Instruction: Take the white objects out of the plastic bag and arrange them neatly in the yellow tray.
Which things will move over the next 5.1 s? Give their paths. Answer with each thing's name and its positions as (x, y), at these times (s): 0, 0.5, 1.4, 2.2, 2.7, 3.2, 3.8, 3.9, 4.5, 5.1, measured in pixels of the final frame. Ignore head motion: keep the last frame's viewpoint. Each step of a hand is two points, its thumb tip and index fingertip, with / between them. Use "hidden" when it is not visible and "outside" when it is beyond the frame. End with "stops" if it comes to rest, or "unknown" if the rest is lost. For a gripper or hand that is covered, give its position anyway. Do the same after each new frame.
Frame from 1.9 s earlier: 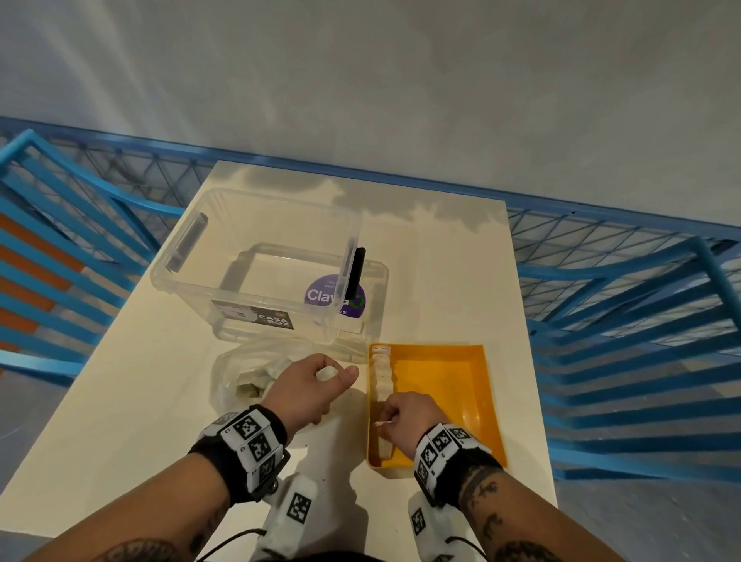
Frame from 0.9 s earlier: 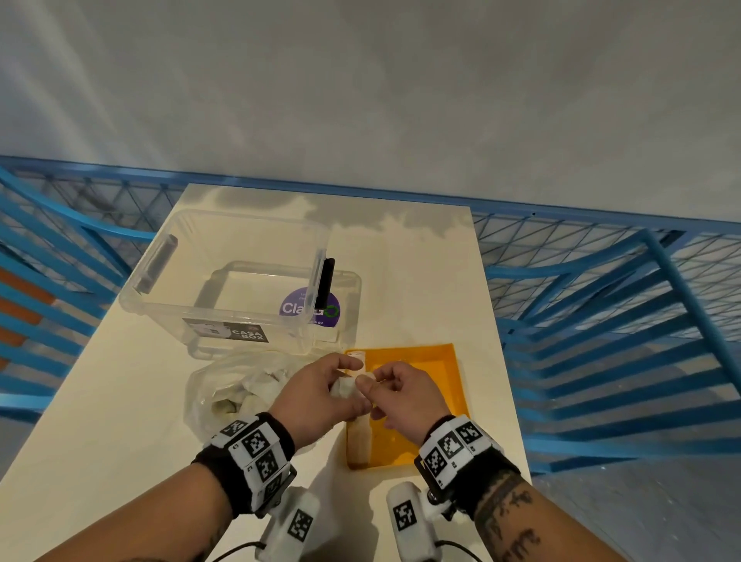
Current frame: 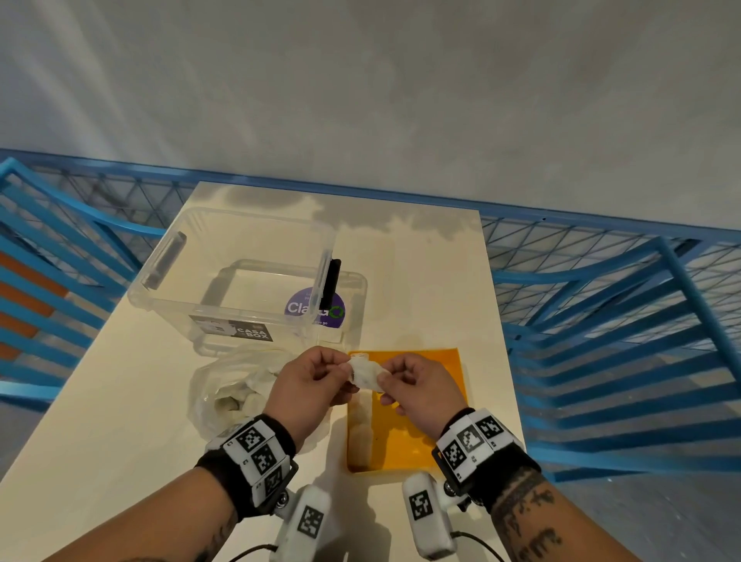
white sachet: (367, 373) (367, 377) (368, 374) (365, 451) stops
left hand: (345, 370)/(347, 367) (350, 362)/(348, 346) (346, 375)/(345, 360) (341, 408)/(341, 392) (350, 422)/(344, 397) (346, 415)/(349, 395) (256, 389)/(239, 401) (273, 386)/(253, 386) (265, 376)/(250, 391) (305, 367)/(306, 350)
right hand: (380, 372)/(381, 372) (373, 393)/(378, 390) (382, 381)/(383, 375) (364, 439)/(364, 437) (360, 444)/(361, 442) (376, 466)/(385, 470) (377, 468)/(383, 468) (370, 465)/(382, 469) (372, 465)/(384, 468) (376, 432)/(380, 441)

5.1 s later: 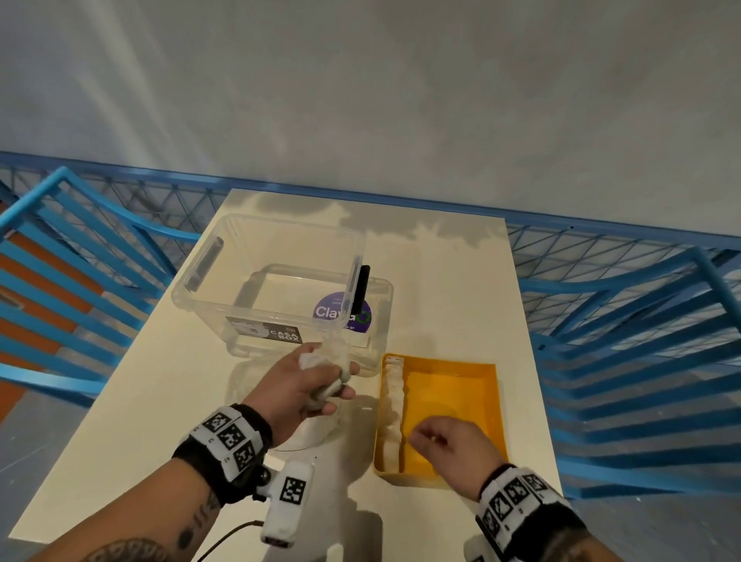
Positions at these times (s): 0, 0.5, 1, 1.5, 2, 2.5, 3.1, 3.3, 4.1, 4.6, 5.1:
white sachet: (329, 362) (407, 371) (417, 395) (413, 378) (411, 372) stops
white sachet: hidden (371, 371) (357, 380) (367, 384) (369, 384) (369, 385) (391, 369) (402, 373) (425, 380) (420, 413) (412, 379)
left hand: (340, 370)/(339, 354) (399, 381)/(400, 377) (373, 386)/(376, 390) (383, 388)/(375, 381) (382, 392)/(377, 385) (386, 390)/(378, 388) (399, 404)/(406, 362) (400, 409)/(422, 366) (397, 376)/(399, 380) (380, 392)/(372, 392) (382, 398)/(375, 390)
right hand: (407, 437)/(410, 446) (416, 352)/(415, 352) (420, 390)/(424, 392) (419, 368)/(420, 369) (416, 365)/(425, 368) (412, 393)/(403, 385) (399, 375)/(397, 371) (407, 373)/(408, 377) (430, 377)/(432, 382) (415, 408)/(424, 409) (415, 376)/(424, 374)

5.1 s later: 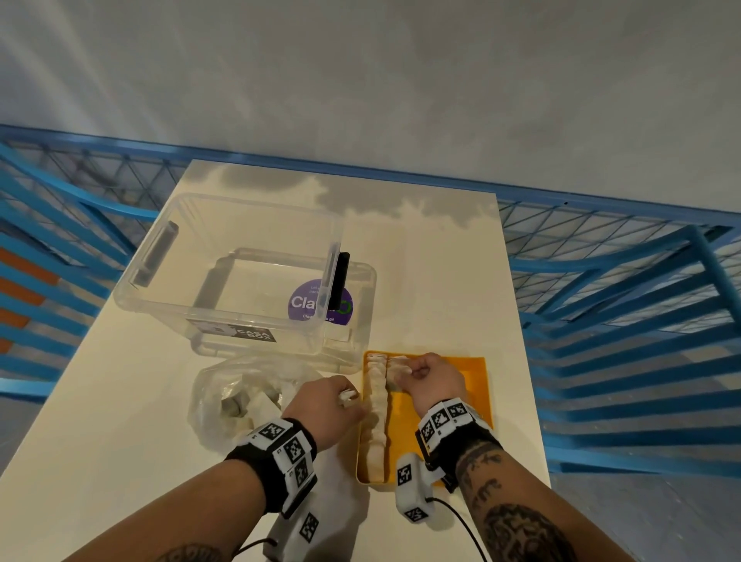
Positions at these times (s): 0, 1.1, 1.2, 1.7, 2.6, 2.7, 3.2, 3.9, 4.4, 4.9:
white sachet: hidden (378, 383) (383, 392) (387, 391) (402, 400) (399, 391) (398, 383) stops
white sachet: hidden hidden hidden hidden (331, 380) (331, 382) (345, 382) (393, 412) (398, 399) (399, 400)
left hand: (365, 401)/(357, 391) (394, 403)/(390, 363) (401, 407)/(395, 369) (391, 409)/(393, 387) (339, 381)/(349, 396) (338, 381)/(349, 396) (354, 382)/(364, 397) (374, 415)/(378, 410) (292, 393)/(301, 390) (269, 407)/(261, 402)
right hand: (401, 374)/(410, 371) (388, 385)/(389, 373) (392, 384)/(394, 382) (400, 378)/(400, 378) (402, 394)/(407, 394) (401, 384)/(403, 380) (401, 364)/(410, 364) (401, 396)/(401, 399) (398, 383)/(400, 384) (403, 375)/(410, 365)

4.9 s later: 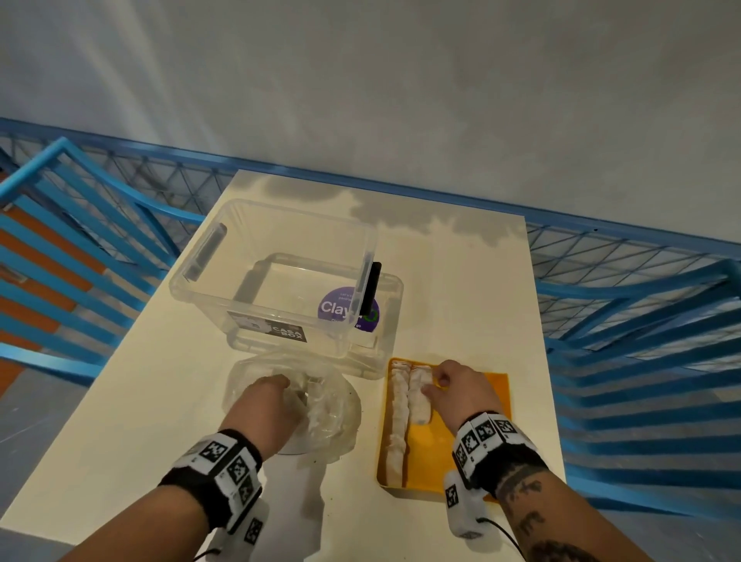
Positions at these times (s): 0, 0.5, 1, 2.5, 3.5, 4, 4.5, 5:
white sachet: hidden hidden (308, 405) (428, 389) (420, 425) (418, 418) (423, 423) (423, 423)
white sachet: hidden hidden hidden hidden (343, 412) (369, 399) (397, 386) (437, 400)
left hand: (297, 403)/(289, 397) (303, 414)/(306, 404) (293, 393)/(306, 395) (429, 392)/(428, 391) (354, 375)/(362, 390) (355, 409)/(371, 386) (399, 398)/(399, 387) (394, 398)/(400, 391)
right hand: (426, 384)/(433, 375) (427, 488)/(429, 482) (427, 486)/(433, 499) (444, 374)/(442, 359) (426, 405)/(417, 403) (420, 393)/(420, 382) (413, 377)/(414, 378) (447, 388)/(444, 386)

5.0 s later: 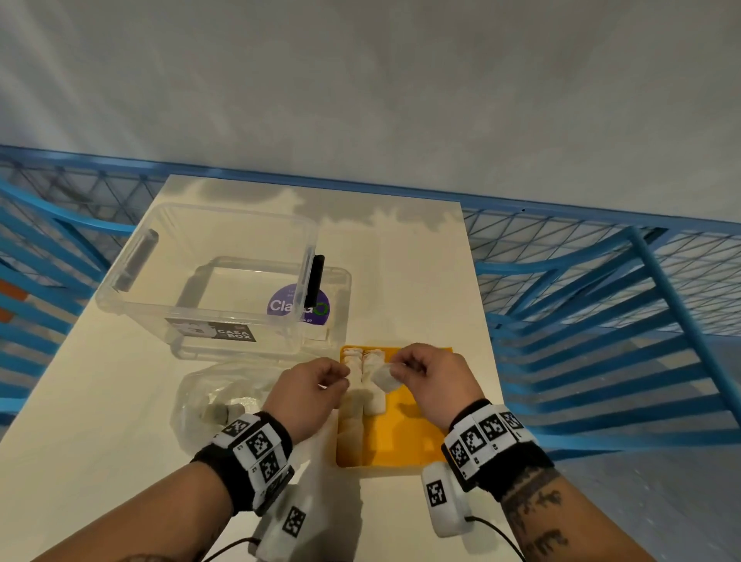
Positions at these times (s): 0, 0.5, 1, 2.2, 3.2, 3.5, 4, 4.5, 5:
white sachet: (386, 378) (375, 429) (375, 413) stops
white sachet: hidden hidden hidden hidden hidden hidden (293, 384) (345, 352) (364, 362)
white sachet: hidden hidden hidden hidden (229, 397) (222, 390) (262, 363) (282, 355) (313, 357)
left hand: (344, 382)/(349, 375) (343, 407)/(343, 377) (342, 406)/(344, 376) (285, 430)/(276, 385) (250, 404)/(248, 395) (237, 396)/(247, 391) (295, 365)/(302, 368) (316, 352)/(323, 348) (349, 355)/(350, 364)
right hand: (392, 365)/(389, 363) (373, 412)/(374, 408) (376, 389)/(374, 382) (377, 455)/(385, 462) (376, 455)/(384, 462) (375, 454)/(385, 462) (341, 403)/(340, 407) (347, 358)/(352, 358) (356, 372)/(353, 366)

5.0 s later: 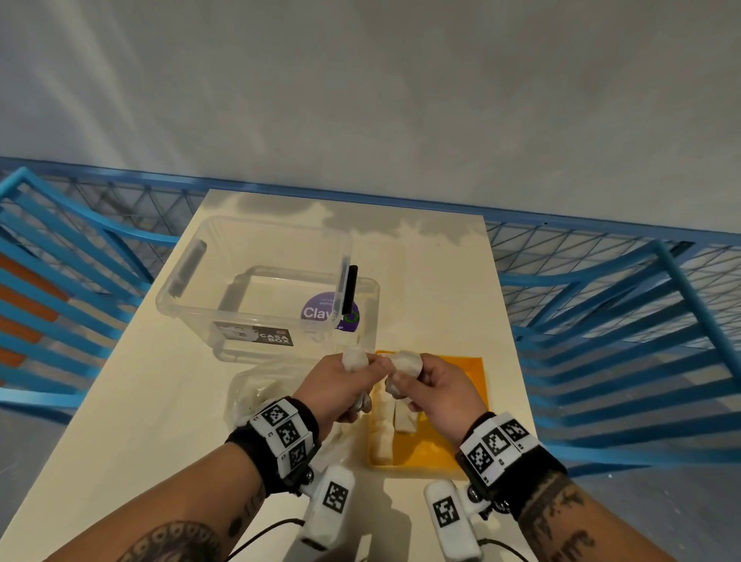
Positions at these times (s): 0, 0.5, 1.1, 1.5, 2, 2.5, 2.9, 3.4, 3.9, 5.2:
white sachet: (405, 365) (405, 408) (406, 428) (406, 428) (403, 432) (403, 432) (403, 432) (403, 432) hidden hidden
white sachet: (354, 360) (354, 373) (365, 396) (364, 396) (369, 367) (394, 371) (397, 391) (417, 427) (405, 440) (402, 447)
white sachet: hidden hidden hidden hidden hidden (347, 398) (346, 398) (344, 397) (348, 397) (389, 389)
left hand: (388, 359)/(388, 368) (380, 381)/(374, 388) (380, 411)/(370, 399) (384, 409)/(368, 404) (385, 388)/(385, 388) (358, 404)/(369, 401) (398, 402)/(391, 411) (352, 411)/(360, 390) (352, 400)/(357, 392) (388, 404)/(384, 399)
right hand: (394, 375)/(391, 369) (407, 400)/(410, 399) (407, 420)/(408, 415) (407, 414)/(419, 403) (385, 370)/(388, 354) (401, 351)/(404, 357) (395, 382)/(396, 374) (418, 417)/(417, 415) (405, 425)/(409, 422) (394, 370)/(400, 378)

